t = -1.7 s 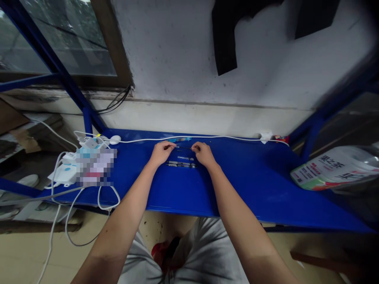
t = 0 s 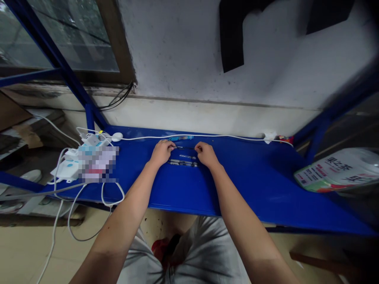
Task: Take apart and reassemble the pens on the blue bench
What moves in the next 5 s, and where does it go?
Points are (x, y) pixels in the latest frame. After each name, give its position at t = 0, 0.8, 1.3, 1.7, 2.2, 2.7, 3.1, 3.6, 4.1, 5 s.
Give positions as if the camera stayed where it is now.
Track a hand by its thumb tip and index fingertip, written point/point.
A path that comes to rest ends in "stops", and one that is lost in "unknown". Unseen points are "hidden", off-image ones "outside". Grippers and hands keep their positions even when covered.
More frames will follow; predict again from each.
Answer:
clear pen with dark grip: (173, 148) (166, 145) (168, 148) (169, 149) (171, 140) (176, 137) (177, 138) (175, 137) (174, 137) (177, 142)
thin pen refill: (186, 155) (186, 156) (186, 150) (184, 150) (184, 147) (182, 145) (183, 145) (182, 146) (182, 144) hidden
left hand: (172, 147)/(176, 147) (167, 145)/(170, 146) (166, 148)/(170, 149) (171, 149)/(175, 149) (179, 141)/(173, 139) (179, 138)/(179, 136) (180, 138)/(179, 135) (180, 137)/(179, 134) (180, 137)/(177, 134) (178, 135)/(176, 136)
right hand: (198, 150)/(194, 150) (186, 155)/(186, 152) (194, 150)/(190, 150) (189, 151)/(185, 151) (185, 149)/(184, 149) (185, 148)/(183, 149) (185, 148)/(183, 149) (182, 149)/(182, 148) (183, 147)/(182, 148) (184, 142)/(182, 144)

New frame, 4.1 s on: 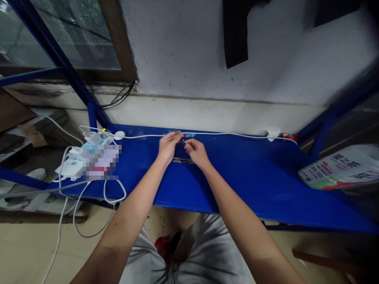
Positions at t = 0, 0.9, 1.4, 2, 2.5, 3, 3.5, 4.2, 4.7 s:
clear pen with dark grip: (176, 135) (180, 140) (186, 136) (187, 137) (188, 137) (188, 138) (188, 137) (187, 136) (191, 135)
left hand: (182, 135)/(180, 132) (180, 132)/(178, 134) (184, 135)/(181, 137) (165, 127)/(182, 134) (165, 128)/(181, 135) (165, 128)/(182, 135) (165, 127)/(182, 136) (173, 139)/(174, 138) (178, 139)/(180, 135)
right hand: (185, 145)/(185, 145) (186, 140)/(184, 142) (205, 132)/(194, 132) (206, 134)/(203, 136) (207, 135)/(204, 135) (207, 135)/(205, 135) (207, 133)/(203, 136) (204, 139)/(204, 137) (206, 138)/(207, 137)

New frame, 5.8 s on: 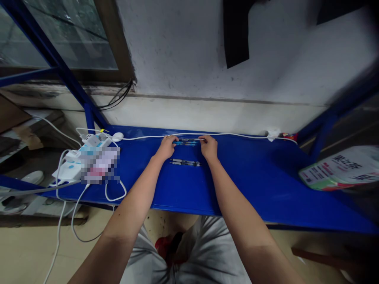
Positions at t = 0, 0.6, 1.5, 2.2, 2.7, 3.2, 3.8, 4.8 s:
clear pen with grey grip: (186, 161) (186, 161) (186, 161) (184, 161) (183, 154) (181, 138) stops
left hand: (173, 145)/(179, 143) (177, 144)/(177, 137) (179, 144)/(180, 139) (181, 159)/(182, 158) (179, 155)/(183, 155) (184, 140)/(186, 136) (185, 138)/(184, 137) (185, 136)/(181, 137)
right hand: (201, 140)/(197, 139) (196, 142)/(188, 141) (195, 144)/(188, 139) (195, 144)/(190, 145) (187, 154)/(184, 154) (186, 144)/(186, 151) (186, 143)/(186, 151) (188, 146)/(184, 148)

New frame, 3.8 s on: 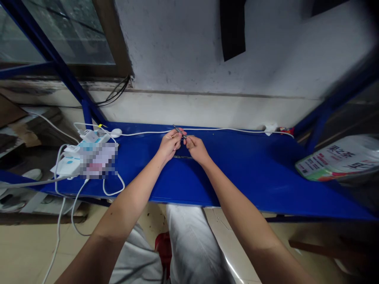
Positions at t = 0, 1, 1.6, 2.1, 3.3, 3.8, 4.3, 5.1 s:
clear pen with grey grip: (180, 133) (180, 132) (179, 136) (180, 134) (169, 135) (167, 134) (169, 136) (173, 134)
left hand: (184, 132)/(183, 131) (183, 129)/(180, 131) (183, 131)/(178, 135) (185, 134)/(180, 131) (175, 134)/(171, 133) (174, 132)/(169, 132) (175, 134)/(172, 134) (179, 130)/(174, 132)
right hand: (184, 137)/(185, 145) (186, 140)/(183, 143) (187, 140)/(188, 140) (187, 140)/(188, 140) (193, 147)/(191, 147) (196, 148)/(193, 147) (193, 149)/(190, 148) (191, 143)/(187, 144)

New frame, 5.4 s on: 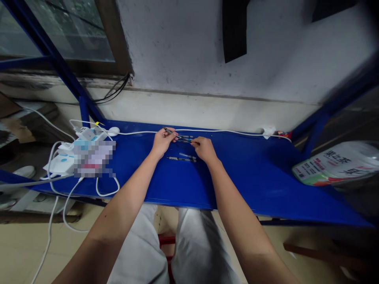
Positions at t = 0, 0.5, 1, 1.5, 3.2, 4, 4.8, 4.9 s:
clear pen with grey grip: (171, 133) (168, 134) (167, 135) (169, 141) (195, 136) (176, 140) (179, 138) (179, 138)
thin pen refill: (186, 141) (183, 148) (176, 153) stops
left hand: (177, 132)/(173, 130) (175, 136)/(173, 135) (174, 138)/(172, 136) (174, 144)/(173, 142) (201, 136)/(207, 138) (178, 142)/(179, 144) (183, 139)/(183, 137) (182, 139)/(183, 137)
right hand: (193, 143)/(189, 143) (195, 147)/(189, 146) (201, 141)/(195, 142) (201, 142)/(195, 143) unknown

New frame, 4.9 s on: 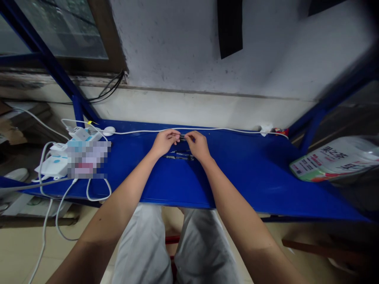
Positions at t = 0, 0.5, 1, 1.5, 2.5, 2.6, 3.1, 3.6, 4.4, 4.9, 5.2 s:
clear pen with grey grip: (176, 137) (177, 137) (177, 138) (177, 138) (175, 138) (172, 138) (169, 139) (173, 140) (167, 140) (165, 141) (164, 142)
left hand: (179, 137)/(180, 135) (180, 138)/(182, 136) (179, 138)/(181, 137) (179, 139)/(180, 138) (177, 139)/(179, 139) (173, 138)/(177, 137) (169, 137)/(174, 138) (174, 140)/(179, 141) (169, 141)/(172, 140) (169, 143)/(171, 143) (167, 145)/(171, 145)
right hand: (186, 136)/(184, 139) (188, 139)/(185, 140) (189, 139)/(186, 140) (188, 141)/(185, 143) (184, 141)/(181, 141) (186, 143)/(182, 143) (183, 152)/(183, 154) (185, 143)/(186, 145) (187, 145)/(185, 145) (181, 151)/(180, 153) (190, 143)/(188, 146)

